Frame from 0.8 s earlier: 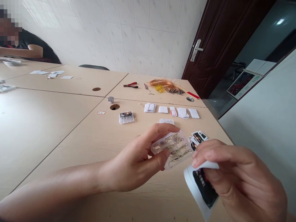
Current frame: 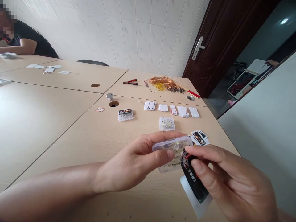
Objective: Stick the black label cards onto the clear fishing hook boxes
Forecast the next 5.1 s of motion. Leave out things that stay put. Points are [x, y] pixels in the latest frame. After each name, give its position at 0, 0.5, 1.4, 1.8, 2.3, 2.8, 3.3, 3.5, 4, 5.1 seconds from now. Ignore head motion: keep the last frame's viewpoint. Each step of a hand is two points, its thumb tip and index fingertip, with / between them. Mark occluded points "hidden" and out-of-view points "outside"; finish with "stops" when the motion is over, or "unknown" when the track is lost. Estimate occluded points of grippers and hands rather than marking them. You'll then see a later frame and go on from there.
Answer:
black label sticker: [193, 175] [188, 171] [185, 169] stops
white label backing sheet: [194, 197] [188, 192] [182, 190] [181, 190] stops
left hand: [180, 152]/[193, 138] [182, 168]/[194, 136] [181, 154]/[190, 139] stops
right hand: [195, 160]/[186, 154] [193, 161]/[182, 156] [190, 163]/[177, 154] [189, 163]/[177, 155] [186, 163]/[182, 153] [187, 162]/[180, 153] [188, 164]/[184, 154] [187, 161]/[183, 153] [189, 163]/[185, 154] [187, 164]/[179, 156]

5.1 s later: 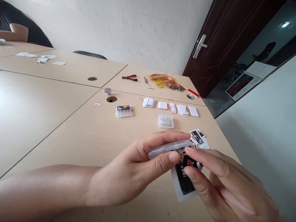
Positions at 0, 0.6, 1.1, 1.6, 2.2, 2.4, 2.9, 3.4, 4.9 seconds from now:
clear fishing hook box: [171, 151] [171, 151] [171, 150] [170, 148] [172, 157] [172, 157] [173, 160] [171, 160] [170, 158]
black label sticker: [186, 170] [187, 170] [187, 172] [189, 171] [181, 162] [181, 161] [179, 157] [174, 160] [166, 154]
white label backing sheet: [180, 191] [180, 192] [182, 198] [188, 205] [172, 194] [172, 190] [168, 185] [164, 185] [177, 192]
left hand: [182, 155]/[194, 141] [183, 155]/[196, 142] [182, 152]/[195, 140] [180, 148]/[190, 136] [177, 145]/[188, 134] [179, 150]/[188, 135] [184, 150]/[183, 138] [180, 149]/[181, 139] [184, 162]/[176, 147]
right hand: [188, 165]/[180, 157] [189, 166]/[181, 156] [193, 167]/[181, 154] [203, 167]/[193, 148] [192, 169]/[187, 158] [190, 165]/[189, 158] [191, 164]/[183, 159] [185, 160]/[175, 162] [191, 169]/[190, 171]

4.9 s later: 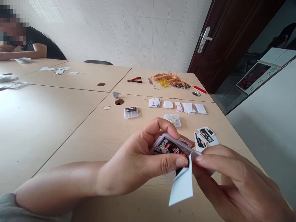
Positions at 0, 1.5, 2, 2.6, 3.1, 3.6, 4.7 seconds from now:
clear fishing hook box: [175, 154] hidden [167, 147] [173, 149] [173, 148] [172, 149] [169, 158]
black label sticker: [172, 150] hidden [168, 135] [173, 139] [173, 138] [172, 138] [170, 148]
white label backing sheet: [183, 185] [200, 128] [205, 147] [214, 189] [218, 190] [215, 191] [233, 190]
left hand: [189, 157]/[180, 143] [178, 127]/[157, 123] [175, 147]/[176, 124] [175, 161]/[177, 121] [175, 160]/[177, 118] [175, 160]/[177, 117] [177, 160]/[178, 114]
right hand: [197, 165]/[196, 167] [206, 128]/[203, 122] [208, 172]/[190, 157] [198, 163]/[187, 140] [204, 169]/[193, 144] [199, 164]/[191, 148] [214, 153]/[201, 137]

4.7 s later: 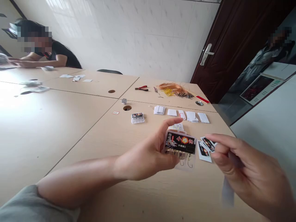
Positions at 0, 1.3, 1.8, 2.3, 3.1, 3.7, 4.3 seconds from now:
clear fishing hook box: [179, 150] [136, 118] [114, 110] [102, 109] stops
black label sticker: [180, 142] [136, 117] [113, 108] [101, 108] stops
white label backing sheet: [229, 185] [231, 199] [231, 194] [215, 167] [192, 130] [201, 135] [192, 141]
clear hook box with black label: [138, 118] [138, 118] [116, 115] [104, 113] stops
left hand: [182, 160]/[183, 121] [138, 120]/[137, 115] [119, 111]/[111, 102] [137, 108]/[133, 101] [199, 139]/[197, 133] [187, 152]/[199, 161] [177, 134]/[183, 138]
right hand: [213, 154]/[203, 141] [215, 169]/[207, 160] [215, 161]/[206, 155] [212, 143]/[209, 140] [209, 126]/[210, 116] [204, 131]/[202, 128] [200, 140]/[190, 136]

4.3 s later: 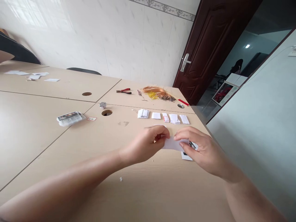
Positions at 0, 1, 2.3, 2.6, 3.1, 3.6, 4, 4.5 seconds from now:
white label backing sheet: [175, 144] [174, 117] [176, 119] stops
clear fishing hook box: hidden [160, 130] [187, 149] [186, 150] [186, 150] [184, 155] [184, 137] [160, 133]
left hand: [160, 139]/[166, 142] [159, 132]/[160, 125] [181, 140]/[186, 133] [179, 145]/[174, 155] [180, 152]/[175, 153] [179, 153]/[176, 157] [184, 155]/[175, 119] [160, 116]/[170, 123]
right hand: [181, 143]/[172, 140] [168, 121]/[168, 117] [194, 152]/[185, 138] [189, 151]/[183, 149] [190, 151]/[185, 149] [186, 158]/[189, 162] [183, 149]/[179, 137] [193, 137]/[191, 130]

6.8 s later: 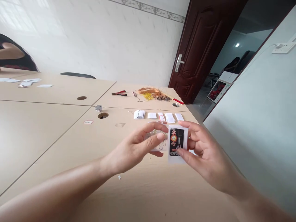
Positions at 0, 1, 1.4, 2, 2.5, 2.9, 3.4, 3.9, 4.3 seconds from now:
clear fishing hook box: [157, 141] [155, 134] [154, 135] [154, 149] [154, 149] [154, 150] [155, 152] stops
black label card on white backing: [177, 143] [176, 138] [177, 146] [170, 151] [170, 153] [170, 154] [171, 156] [169, 159] [171, 159]
left hand: [166, 132]/[170, 134] [170, 151]/[174, 145] [166, 146]/[171, 148] [165, 134]/[169, 150] [165, 134]/[166, 150] [167, 134]/[168, 151] [168, 134]/[167, 151] [168, 135]/[170, 153] [167, 136]/[167, 152]
right hand: [178, 147]/[177, 123] [187, 136]/[187, 122] [178, 144]/[173, 135] [172, 147]/[169, 141] [171, 149]/[169, 139] [172, 147]/[171, 143] [174, 147]/[168, 145] [174, 147]/[169, 150] [173, 146]/[169, 150]

